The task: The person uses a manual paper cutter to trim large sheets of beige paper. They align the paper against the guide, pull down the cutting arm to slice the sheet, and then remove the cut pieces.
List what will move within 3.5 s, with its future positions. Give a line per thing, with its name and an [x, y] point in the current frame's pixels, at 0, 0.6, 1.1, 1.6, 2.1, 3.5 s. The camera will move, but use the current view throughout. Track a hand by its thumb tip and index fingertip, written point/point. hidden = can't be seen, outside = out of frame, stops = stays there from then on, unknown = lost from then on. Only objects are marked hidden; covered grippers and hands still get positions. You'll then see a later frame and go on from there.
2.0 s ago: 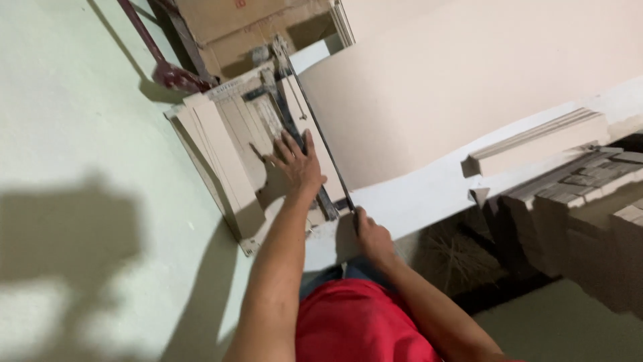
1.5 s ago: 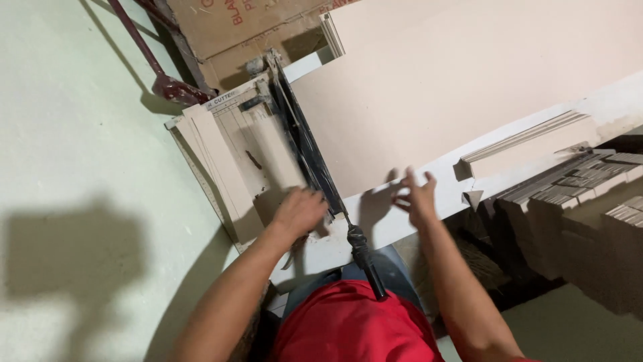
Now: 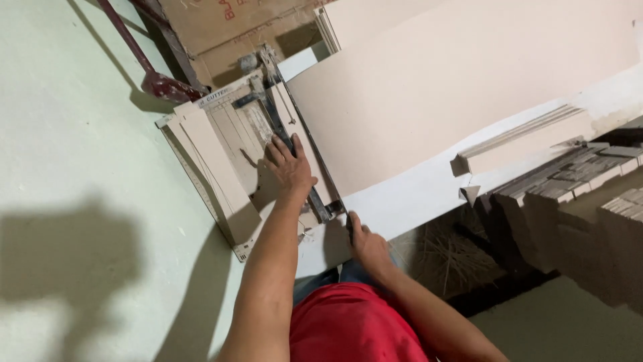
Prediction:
paper cutter blade arm with black handle: [339, 195] [342, 213] stops
large beige paper sheet: [457, 90] [457, 90] [457, 90] [445, 95] [446, 89] [455, 105]
beige paper strip: [306, 146] [294, 171] [210, 161] [212, 161] [212, 161] hidden
left hand: [315, 181]/[293, 138] [323, 211]/[325, 213] [258, 204]/[255, 198] [297, 183]/[290, 167] [316, 181]/[293, 146] [247, 223]/[249, 231]
right hand: [352, 242]/[352, 214] [345, 197]/[340, 183] [400, 172]/[404, 177] [389, 183]/[392, 185] [359, 207]/[364, 200] [415, 181]/[422, 186]

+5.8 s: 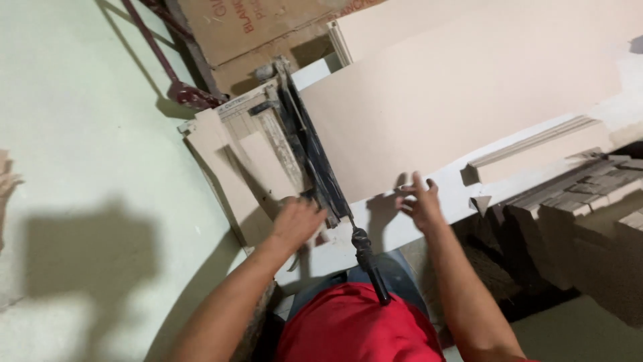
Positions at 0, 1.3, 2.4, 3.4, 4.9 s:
paper cutter blade arm with black handle: [351, 217] [348, 202] [353, 217] [349, 198] [353, 218]
large beige paper sheet: [457, 101] [457, 101] [436, 109] [429, 109] [429, 109]
beige paper strip: hidden [318, 153] [230, 165] hidden hidden
beige paper strip: hidden hidden hidden [318, 147] [231, 168]
left hand: [312, 217]/[316, 217] [327, 187]/[308, 147] [318, 185]/[308, 155] [327, 188]/[307, 146] [329, 191]/[307, 149]
right hand: [412, 174]/[424, 180] [362, 250]/[364, 217] [397, 181]/[395, 184] [363, 245]/[362, 216] [361, 227]/[369, 206]

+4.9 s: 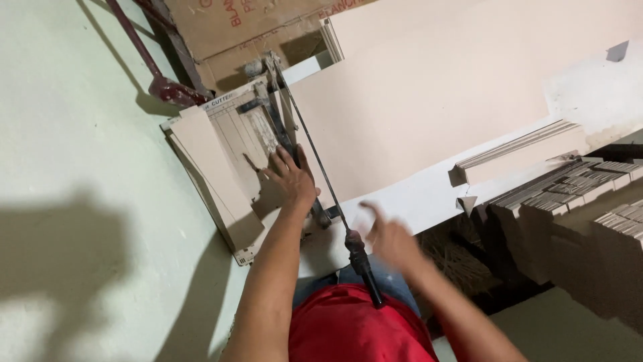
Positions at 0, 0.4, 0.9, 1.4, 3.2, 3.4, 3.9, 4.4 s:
paper cutter blade arm with black handle: [344, 218] [339, 200] [340, 213] stops
beige paper strip: hidden [308, 150] [253, 167] [212, 161] hidden hidden hidden hidden
beige paper strip: hidden hidden hidden hidden [305, 152] [288, 163] [214, 168] [212, 164]
left hand: [319, 190]/[296, 146] [319, 188]/[297, 146] [291, 214]/[292, 220] [293, 189]/[289, 175] [302, 181]/[315, 170] [317, 218]/[316, 219] [246, 212]/[244, 207] [292, 204]/[288, 195]
right hand: [352, 227]/[359, 206] [351, 246]/[353, 216] [404, 167]/[412, 175] [385, 182]/[385, 186] [349, 231]/[353, 219] [338, 209]/[334, 190] [372, 198]/[376, 195] [394, 177]/[401, 178]

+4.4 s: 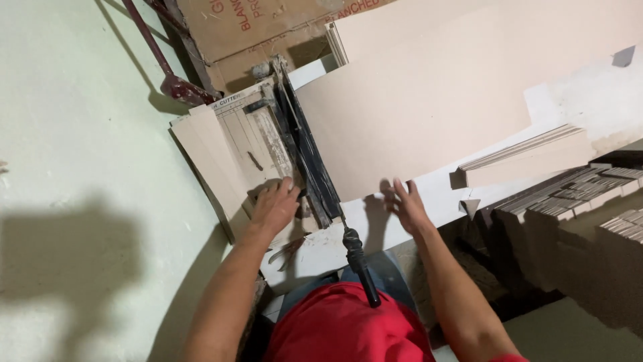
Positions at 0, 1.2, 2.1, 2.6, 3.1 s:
large beige paper sheet: [412, 113] [412, 113] [412, 113] [428, 116] hidden
beige paper strip: hidden [311, 148] [228, 164] [230, 171] [227, 166]
left hand: [297, 203]/[294, 195] [321, 191]/[302, 150] [278, 218]/[278, 221] [247, 172]/[200, 158] [262, 189]/[211, 168]
right hand: [398, 179]/[406, 181] [349, 253]/[353, 223] [405, 185]/[410, 186] [476, 145]/[488, 146] unknown

